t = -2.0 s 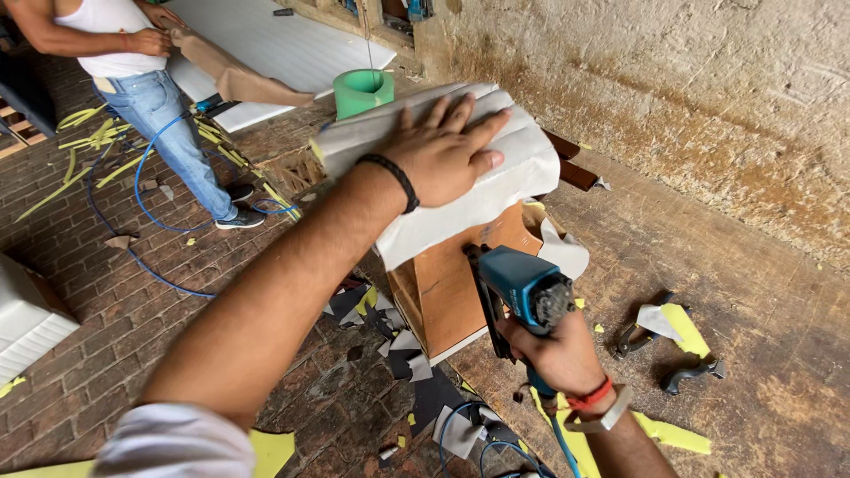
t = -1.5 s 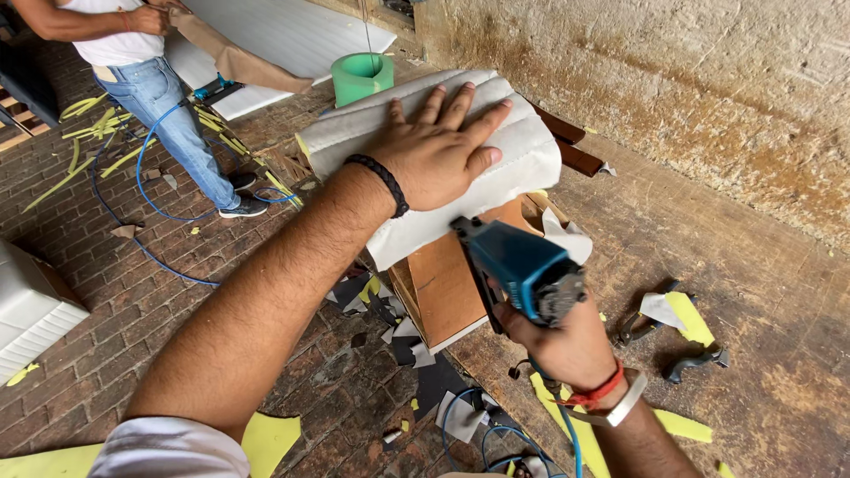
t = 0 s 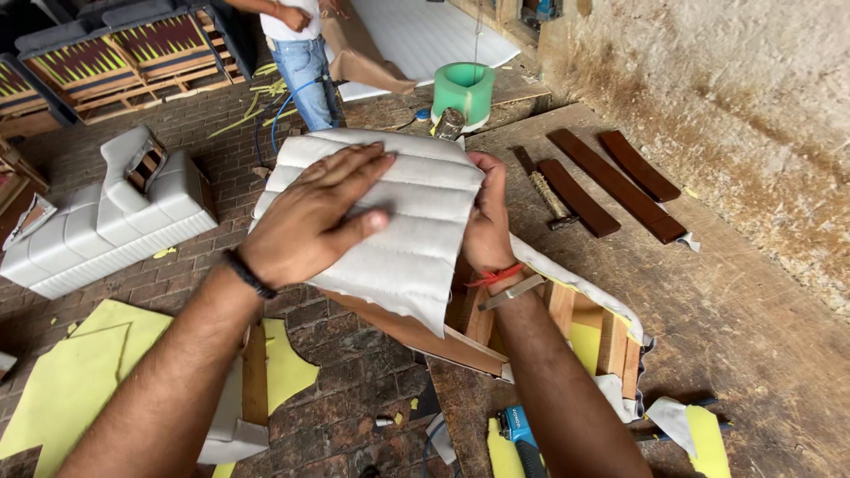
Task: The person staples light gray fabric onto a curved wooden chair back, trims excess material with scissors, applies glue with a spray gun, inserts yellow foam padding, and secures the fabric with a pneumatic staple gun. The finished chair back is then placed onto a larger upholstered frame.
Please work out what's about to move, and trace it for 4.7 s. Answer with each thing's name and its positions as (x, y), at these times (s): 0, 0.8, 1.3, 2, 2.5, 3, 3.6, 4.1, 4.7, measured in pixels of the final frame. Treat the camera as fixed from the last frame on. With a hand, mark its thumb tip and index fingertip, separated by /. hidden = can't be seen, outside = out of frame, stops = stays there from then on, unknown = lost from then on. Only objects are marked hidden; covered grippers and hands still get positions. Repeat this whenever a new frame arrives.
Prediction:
blue pneumatic staple gun: (521, 438) (521, 438) (536, 429) (567, 458) (546, 252) (562, 249) (545, 257) (559, 259) (546, 272)
curved wooden chair frame with light gray fabric: (445, 285) (442, 287) (441, 279) (449, 291) (439, 296) (450, 286) (448, 276) (452, 267) (452, 251)
left hand: (386, 220)/(388, 154) (440, 190)/(404, 149) (450, 171)/(428, 159) (465, 203)/(421, 145) (450, 232)/(410, 182) (467, 255)/(444, 160) (428, 272)/(414, 178) (438, 269)/(419, 178) (442, 279)/(423, 186)
right hand: (444, 195)/(462, 158) (452, 180)/(435, 195) (526, 429)/(533, 435) (585, 465)/(600, 453) (509, 301)/(502, 286) (516, 292)/(507, 271) (514, 304)/(501, 275) (513, 300)/(502, 271) (510, 314)/(499, 283)

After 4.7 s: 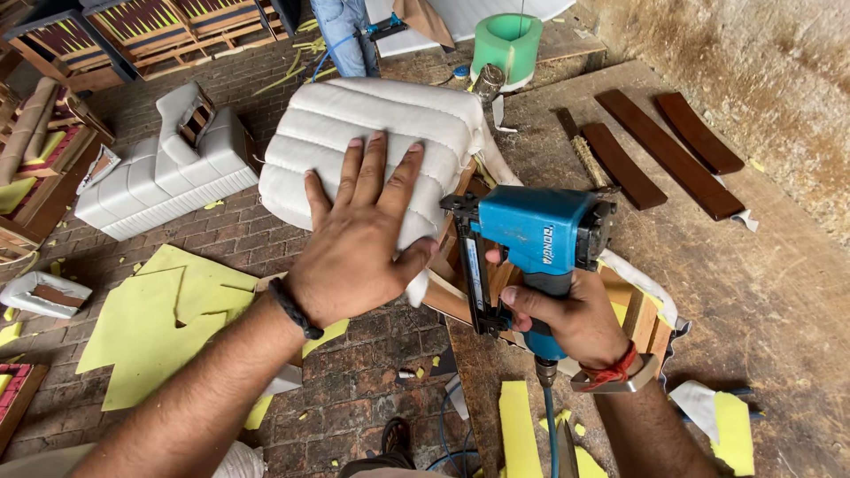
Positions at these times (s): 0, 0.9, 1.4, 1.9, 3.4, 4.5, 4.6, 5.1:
blue pneumatic staple gun: (534, 252) (537, 284) (520, 292) (508, 267) (477, 294) (752, 345) (768, 344) (497, 435)
curved wooden chair frame with light gray fabric: (445, 219) (451, 219) (467, 205) (452, 199) (463, 189) (556, 231) (562, 238) (495, 228)
left hand: (432, 250)/(413, 140) (423, 250)/(431, 229) (439, 197)/(448, 170) (420, 202)/(434, 173) (470, 48)/(483, 38) (588, 177)/(599, 199) (584, 193)/(593, 206) (483, 204)/(485, 218)
right hand: (510, 295)/(502, 259) (513, 328)/(506, 285) (491, 336)/(488, 291) (482, 301)/(473, 270) (468, 323)/(479, 323) (698, 345)/(714, 342) (704, 344)/(716, 338) (475, 399)/(498, 405)

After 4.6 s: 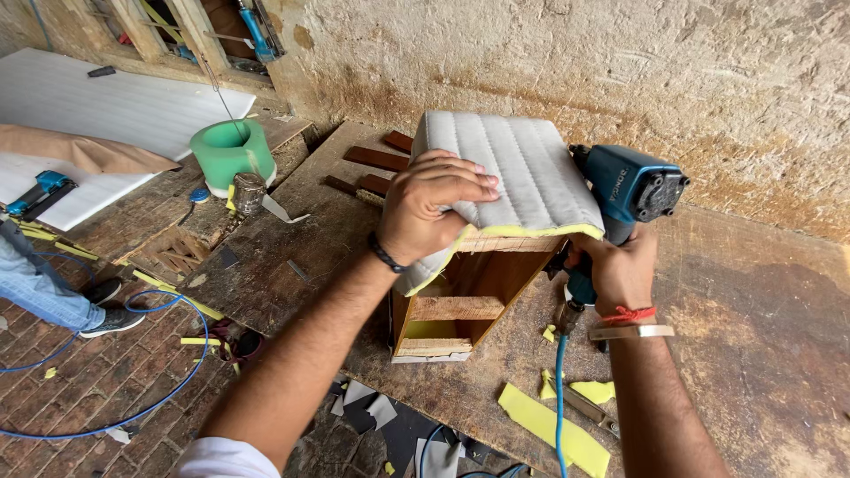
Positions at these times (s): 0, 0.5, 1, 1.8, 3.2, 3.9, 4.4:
blue pneumatic staple gun: (622, 202) (587, 379) (519, 360) (467, 344) (542, 359) (496, 333) (570, 368)
curved wooden chair frame with light gray fabric: (478, 236) (450, 258) (437, 266) (443, 258) (452, 253) (435, 257) (427, 254)
left hand: (463, 201)/(486, 201) (422, 251)/(435, 258) (437, 274)/(452, 220) (422, 256)/(457, 214) (515, 258)/(559, 219) (498, 211)/(535, 191) (503, 252)/(514, 220)
right hand: (577, 235)/(579, 228) (521, 392)/(534, 378) (469, 390)/(489, 369) (432, 370)/(448, 340) (505, 377)/(514, 358) (473, 360)/(487, 347) (526, 388)/(537, 353)

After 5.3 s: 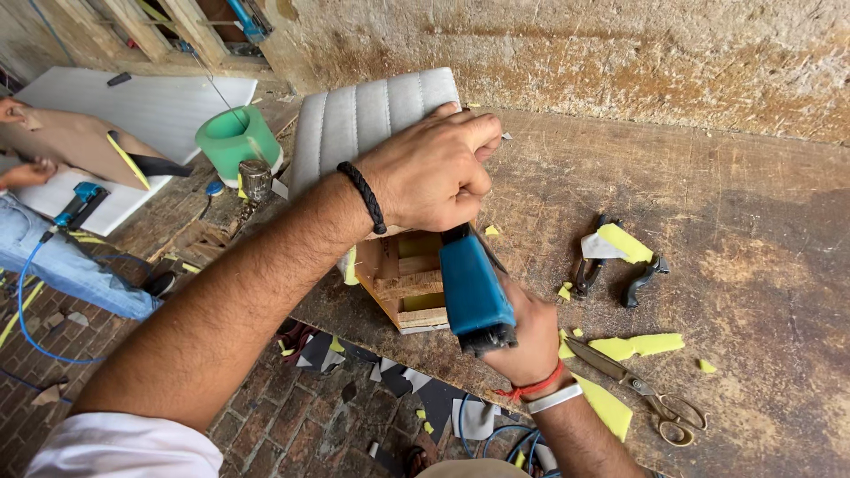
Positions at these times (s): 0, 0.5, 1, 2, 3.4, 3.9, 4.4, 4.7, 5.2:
blue pneumatic staple gun: (474, 289) (502, 291) (494, 276) (499, 280) (592, 325) (636, 325) (695, 351) stops
curved wooden chair frame with light gray fabric: (392, 212) (397, 212) (395, 217) (394, 206) (400, 206) (376, 196) (389, 193) (405, 208) (389, 296)
left hand: (467, 200)/(445, 203) (473, 187)/(501, 143) (463, 162)/(504, 108) (466, 124)/(502, 95) (435, 118)/(447, 117) (417, 200)/(396, 128) (388, 73)/(359, 50) (396, 106)/(355, 86) (368, 374)/(332, 312)
right hand: (467, 320)/(484, 282) (492, 318)/(503, 293) (489, 317)/(503, 295) (531, 288)/(515, 238) (584, 359)/(601, 316) (601, 343)/(609, 318) (609, 332)/(614, 317) (593, 304)/(596, 285) (440, 243)/(437, 277)

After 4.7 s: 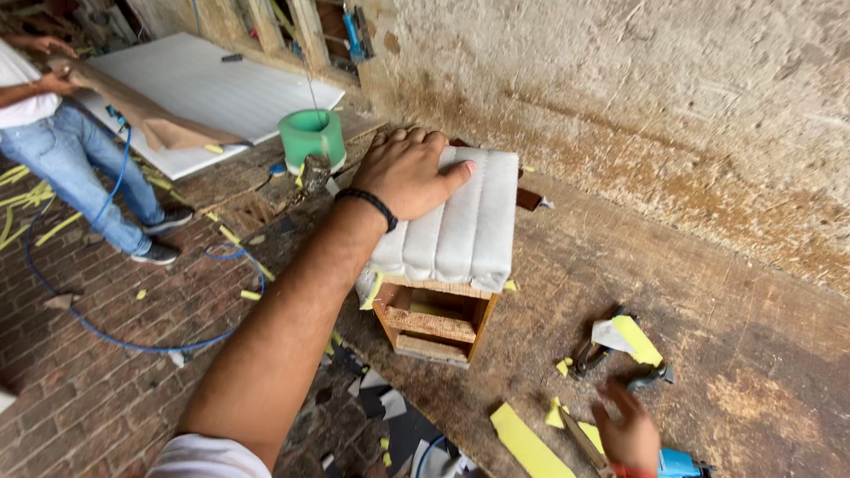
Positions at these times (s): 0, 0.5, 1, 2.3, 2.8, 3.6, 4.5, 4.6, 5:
curved wooden chair frame with light gray fabric: (445, 252) (409, 326) (374, 401) (367, 462) (370, 459) (369, 459) (371, 466) stops
left hand: (467, 166)/(437, 138) (375, 388)/(362, 325) (226, 463)/(264, 417) outside/(281, 473) outside/(282, 473) outside/(287, 471) outside outside outside
right hand: (591, 400)/(599, 382) (467, 294)/(453, 323) outside outside outside outside outside outside outside

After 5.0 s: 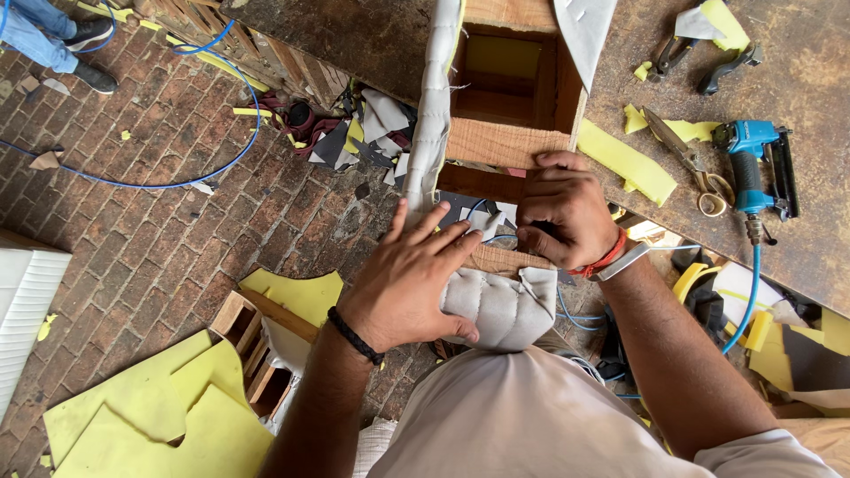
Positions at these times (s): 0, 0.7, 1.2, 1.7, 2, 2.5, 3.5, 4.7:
curved wooden chair frame with light gray fabric: (505, 146) (488, 138) (490, 114) (489, 117) (491, 115) (395, 69) (171, 256) outside
left hand: (477, 343)/(477, 228) (473, 334)/(456, 298) (473, 333)/(449, 302) (485, 328)/(454, 306) (478, 311)/(451, 311) (484, 290)/(456, 300) (361, 317)/(347, 328) (150, 224)/(142, 238)
right hand: (521, 238)/(533, 232) (496, 267)/(503, 269) (515, 152)/(526, 132) (460, 166)/(473, 95) (471, 161)/(487, 131) (395, 153)/(393, 107) (201, 287)/(172, 260) outside

